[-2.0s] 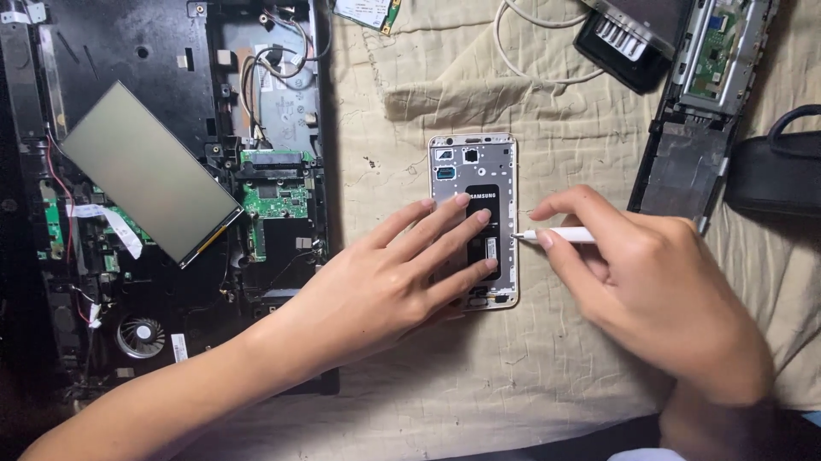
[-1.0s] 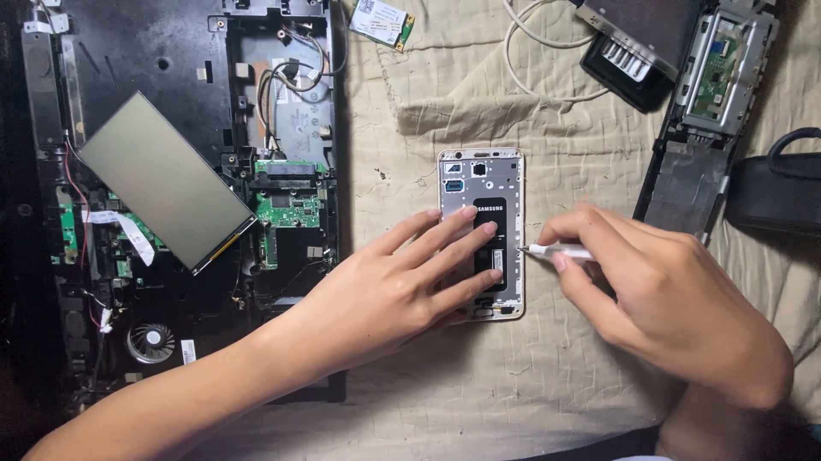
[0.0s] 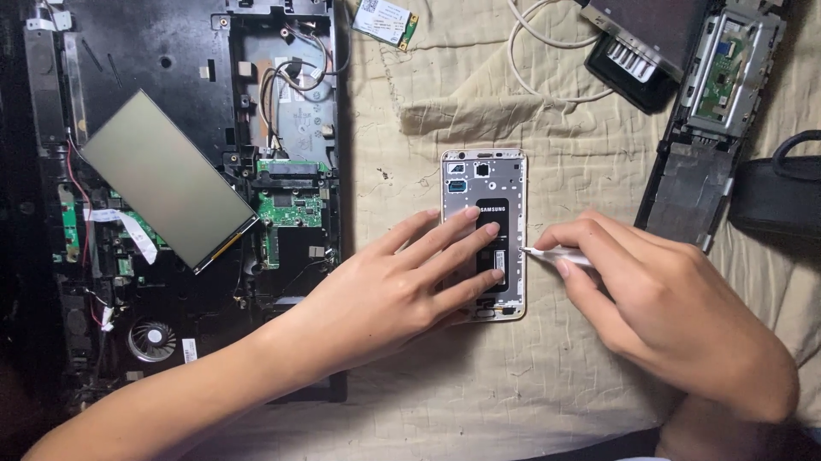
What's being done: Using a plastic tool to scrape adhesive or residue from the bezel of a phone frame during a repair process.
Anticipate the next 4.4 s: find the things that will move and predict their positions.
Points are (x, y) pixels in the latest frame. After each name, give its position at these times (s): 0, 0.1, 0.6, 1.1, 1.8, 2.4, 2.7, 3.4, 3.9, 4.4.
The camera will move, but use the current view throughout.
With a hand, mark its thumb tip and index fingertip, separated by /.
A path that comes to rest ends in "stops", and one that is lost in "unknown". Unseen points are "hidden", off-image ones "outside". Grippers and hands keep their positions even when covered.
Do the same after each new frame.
left hand: (461, 308)/(500, 270) (462, 308)/(500, 271) (462, 306)/(501, 271) (463, 308)/(500, 271) (462, 308)/(499, 270) (371, 184)/(356, 148) (359, 184)/(349, 171) (373, 167)/(361, 182) (405, 169)/(396, 156) (419, 170)/(422, 148)
right hand: (559, 269)/(544, 251) (557, 269)/(543, 247) (561, 259)/(548, 239) (560, 272)/(545, 238) (564, 271)/(548, 234) (568, 273)/(545, 237) (563, 273)/(545, 246) (564, 280)/(547, 249) (566, 278)/(553, 247) (568, 277)/(554, 246)

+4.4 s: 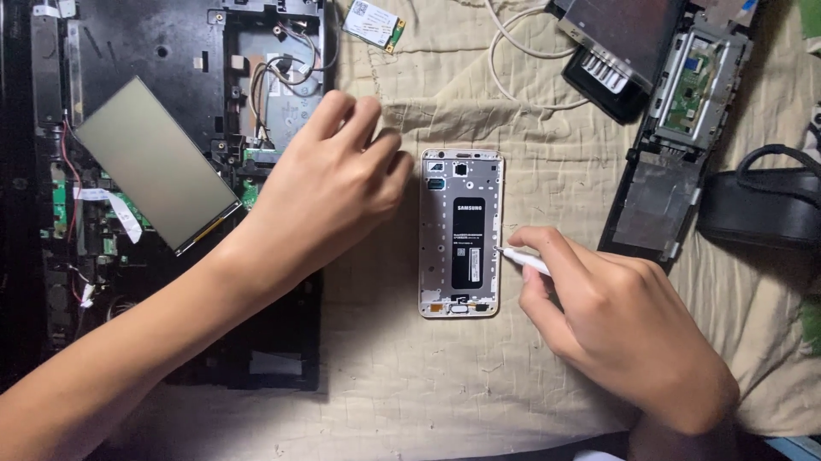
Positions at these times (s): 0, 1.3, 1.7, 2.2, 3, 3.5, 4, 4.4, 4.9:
white precision screwdriver: (532, 262) (433, 273) (425, 282) (417, 283) (421, 284) (413, 282) (404, 281) (409, 279) (411, 278)
left hand: (393, 168)/(397, 147) (386, 280)/(398, 270) (383, 267)/(389, 261) (381, 270)/(390, 264) (375, 276)/(388, 264) (372, 276)/(388, 264) (388, 273)/(397, 261) (401, 281)/(400, 260) (402, 280)/(401, 259)
right hand: (531, 277)/(518, 247) (447, 294)/(443, 270) (443, 298)/(440, 279) (440, 303)/(430, 282) (442, 302)/(433, 281) (433, 308)/(424, 281) (424, 305)/(414, 283) (426, 301)/(421, 280) (424, 298)/(421, 279)

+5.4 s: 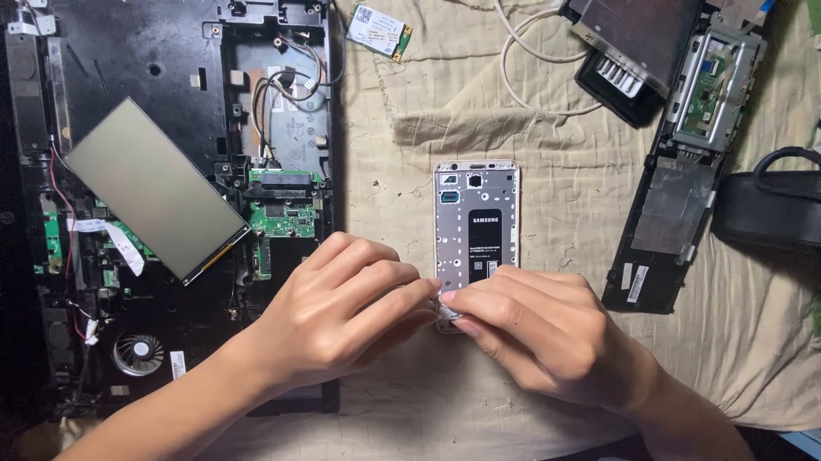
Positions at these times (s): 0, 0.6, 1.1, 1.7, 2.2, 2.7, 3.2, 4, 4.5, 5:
white precision screwdriver: (443, 300) (452, 295) (452, 296) (452, 295) (451, 293) (507, 284) (599, 247) (532, 261) (477, 265) (473, 261)
left hand: (431, 303)/(428, 283) (437, 312)/(432, 277) (437, 311)/(430, 278) (438, 308)/(431, 279) (437, 311)/(428, 280) (438, 310)/(429, 275) (447, 328)/(434, 286) (444, 317)/(408, 294) (435, 305)/(413, 280) (435, 303)/(412, 278)
right hand: (457, 321)/(453, 299) (470, 312)/(463, 292) (470, 312)/(463, 291) (469, 313)/(463, 293) (465, 312)/(458, 291) (520, 300)/(509, 280) (578, 219)/(573, 224) (523, 246)/(519, 240) (470, 261)/(457, 248) (462, 255)/(448, 241)

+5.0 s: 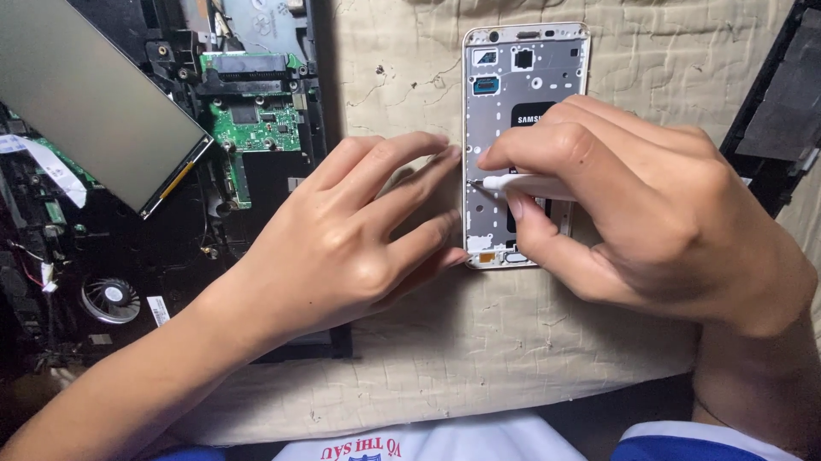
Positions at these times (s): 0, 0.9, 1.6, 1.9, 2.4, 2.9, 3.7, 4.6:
left hand: (474, 245)/(442, 212) (467, 242)/(433, 236) (453, 250)/(439, 225) (441, 240)/(430, 225) (457, 248)/(429, 228) (459, 249)/(451, 215) (459, 245)/(442, 219) (458, 244)/(441, 217)
right hand: (515, 177)/(497, 158) (488, 207)/(468, 165) (417, 206)/(474, 172) (437, 199)/(437, 127) (446, 231)/(472, 166) (503, 216)/(495, 206) (490, 229)/(498, 226) (514, 222)/(507, 222)

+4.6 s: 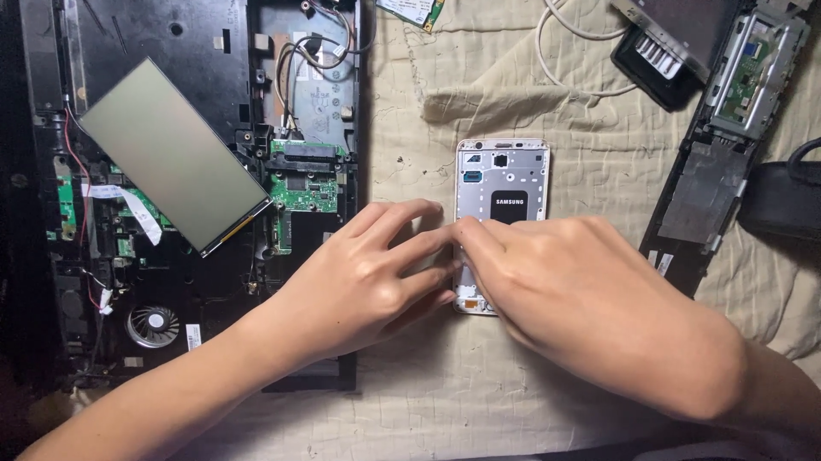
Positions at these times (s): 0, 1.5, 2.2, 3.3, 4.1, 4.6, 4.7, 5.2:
left hand: (456, 285)/(444, 264) (452, 284)/(437, 267) (436, 273)/(434, 271) (454, 285)/(445, 262) (448, 283)/(445, 265) (444, 259)/(445, 241) (427, 241)/(422, 230) (414, 217)/(410, 190)
right hand: (498, 272)/(493, 271) (504, 275)/(487, 268) (465, 276)/(457, 239) (477, 286)/(478, 251) (487, 277)/(461, 227) (478, 276)/(458, 216) (479, 273)/(479, 245) (490, 267)/(468, 231)

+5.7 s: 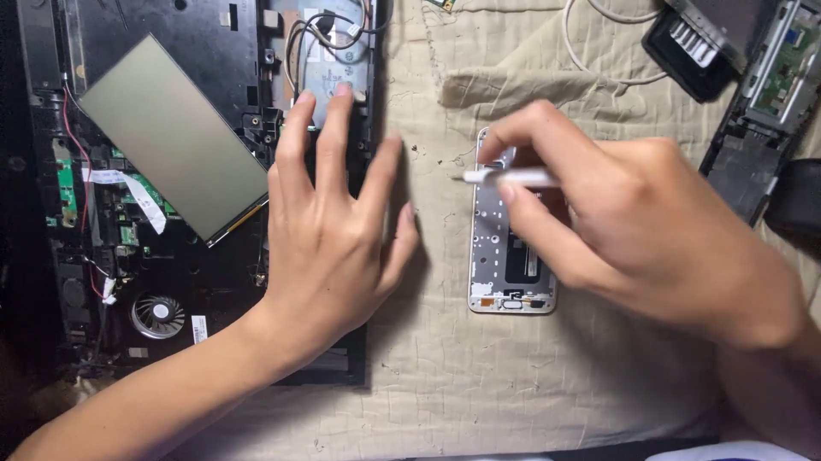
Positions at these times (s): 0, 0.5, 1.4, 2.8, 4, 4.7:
white precision screwdriver: (523, 178) (493, 139) (508, 145) (563, 250) (514, 268) (496, 269)
left hand: (406, 204)/(392, 136) (413, 205)/(408, 145) (412, 195)/(394, 174) (469, 274)/(440, 257) (432, 251)/(437, 244) (414, 239)/(432, 244)
right hand: (501, 196)/(494, 154) (470, 147)/(468, 124) (488, 154)/(489, 129) (567, 257)/(571, 248) (526, 275)/(499, 258) (516, 284)/(485, 260)

